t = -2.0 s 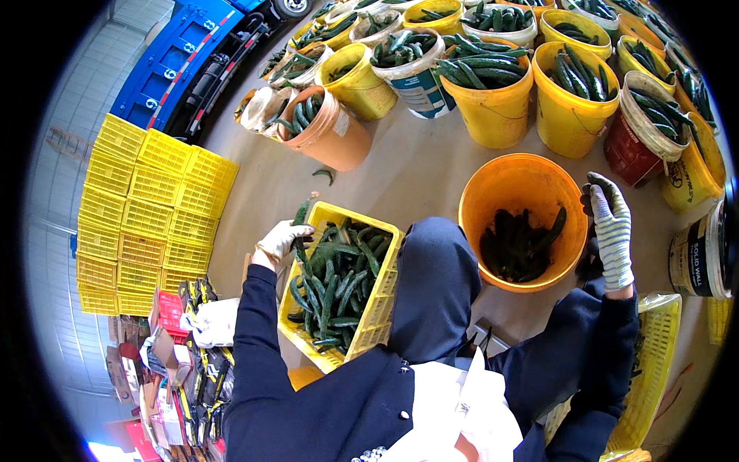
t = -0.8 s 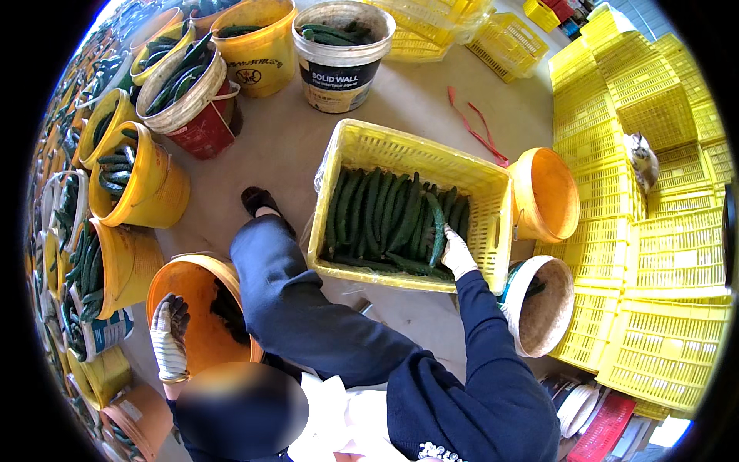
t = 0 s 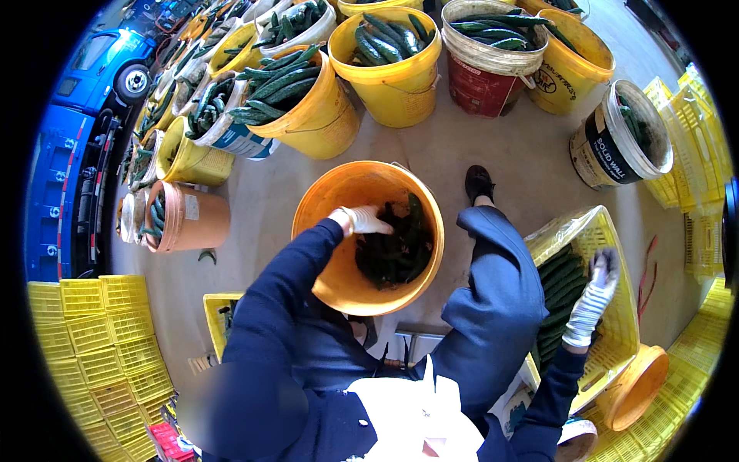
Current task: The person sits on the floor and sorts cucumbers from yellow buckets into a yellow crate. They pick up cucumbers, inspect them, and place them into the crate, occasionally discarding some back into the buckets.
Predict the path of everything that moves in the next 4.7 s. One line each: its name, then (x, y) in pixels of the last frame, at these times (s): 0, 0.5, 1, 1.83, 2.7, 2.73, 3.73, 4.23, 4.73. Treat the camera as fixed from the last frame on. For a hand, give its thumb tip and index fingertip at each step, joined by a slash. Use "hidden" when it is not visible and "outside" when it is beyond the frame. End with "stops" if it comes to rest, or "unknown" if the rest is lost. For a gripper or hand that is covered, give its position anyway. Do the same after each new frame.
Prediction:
long thick cucumber: hidden hidden (370, 207) (348, 188) (344, 188) (343, 187) (348, 175) (398, 100) (596, 354)
pair of curved cucumbers: hidden hidden (360, 234) (319, 215) (246, 206) (246, 205) (190, 257) hidden hidden
left hand: (392, 229)/(387, 209) (416, 235)/(412, 226) (380, 200)/(384, 203) (326, 213)/(339, 184) (257, 215)/(237, 184) (255, 214)/(233, 183) (197, 267)/(179, 251) (211, 297)/(203, 287) (274, 220)/(281, 202)
right hand: (601, 263)/(609, 251) (462, 170)/(465, 144) (415, 188)/(418, 173) (355, 229)/(359, 218) (349, 229)/(355, 215) (350, 228)/(357, 214) (354, 231)/(363, 208) (422, 207)/(438, 164) (584, 372)/(583, 359)

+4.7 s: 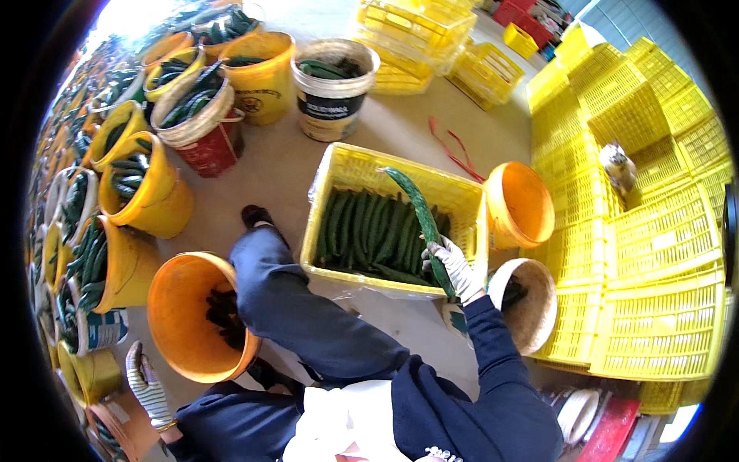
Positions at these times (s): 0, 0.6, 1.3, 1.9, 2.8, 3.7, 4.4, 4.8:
long thick cucumber: (426, 225) (459, 255) (463, 252) (463, 250) (455, 249) (455, 253) (456, 250) (439, 250)
left hand: (143, 358)/(136, 343) (148, 350)/(146, 338) (151, 357)/(148, 346) (152, 355)/(151, 345) (152, 356)/(152, 346) (153, 355)/(153, 346) (146, 351)/(144, 339) (365, 298)/(368, 277)
right hand: (431, 244)/(424, 239) (470, 264)/(454, 265) (481, 270)/(459, 271) (481, 269)/(456, 273) (458, 280)/(474, 264) (468, 266)/(453, 267) (477, 268)/(448, 269) (471, 276)/(434, 283)

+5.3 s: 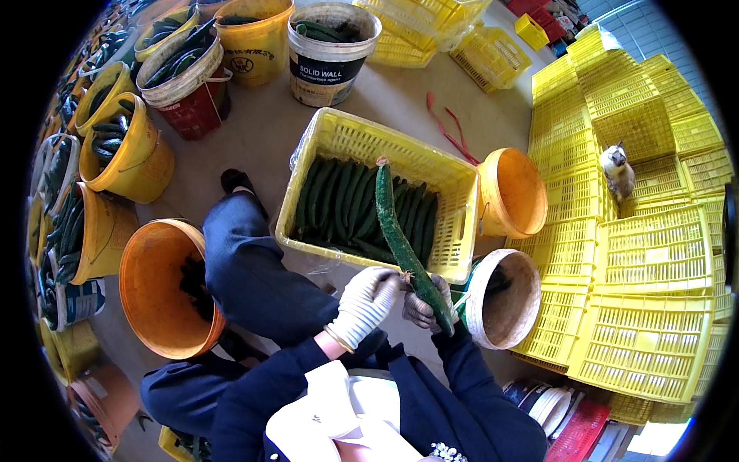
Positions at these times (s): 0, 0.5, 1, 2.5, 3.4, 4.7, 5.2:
long thick cucumber: (401, 246) (372, 231) hidden outside (236, 460) hidden hidden
right hand: (440, 273)/(405, 283) (401, 288)/(412, 256) (253, 161)/(241, 116) (145, 270)/(131, 255) (158, 274)/(142, 261) (151, 296)/(135, 297) (138, 251)/(126, 251)

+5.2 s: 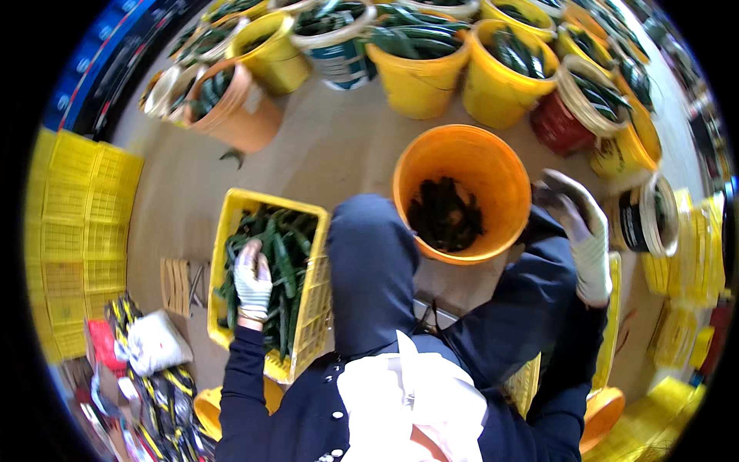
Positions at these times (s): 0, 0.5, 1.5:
left hand: (261, 258)/(259, 243) (443, 203)/(437, 192) (451, 209)/(454, 208)

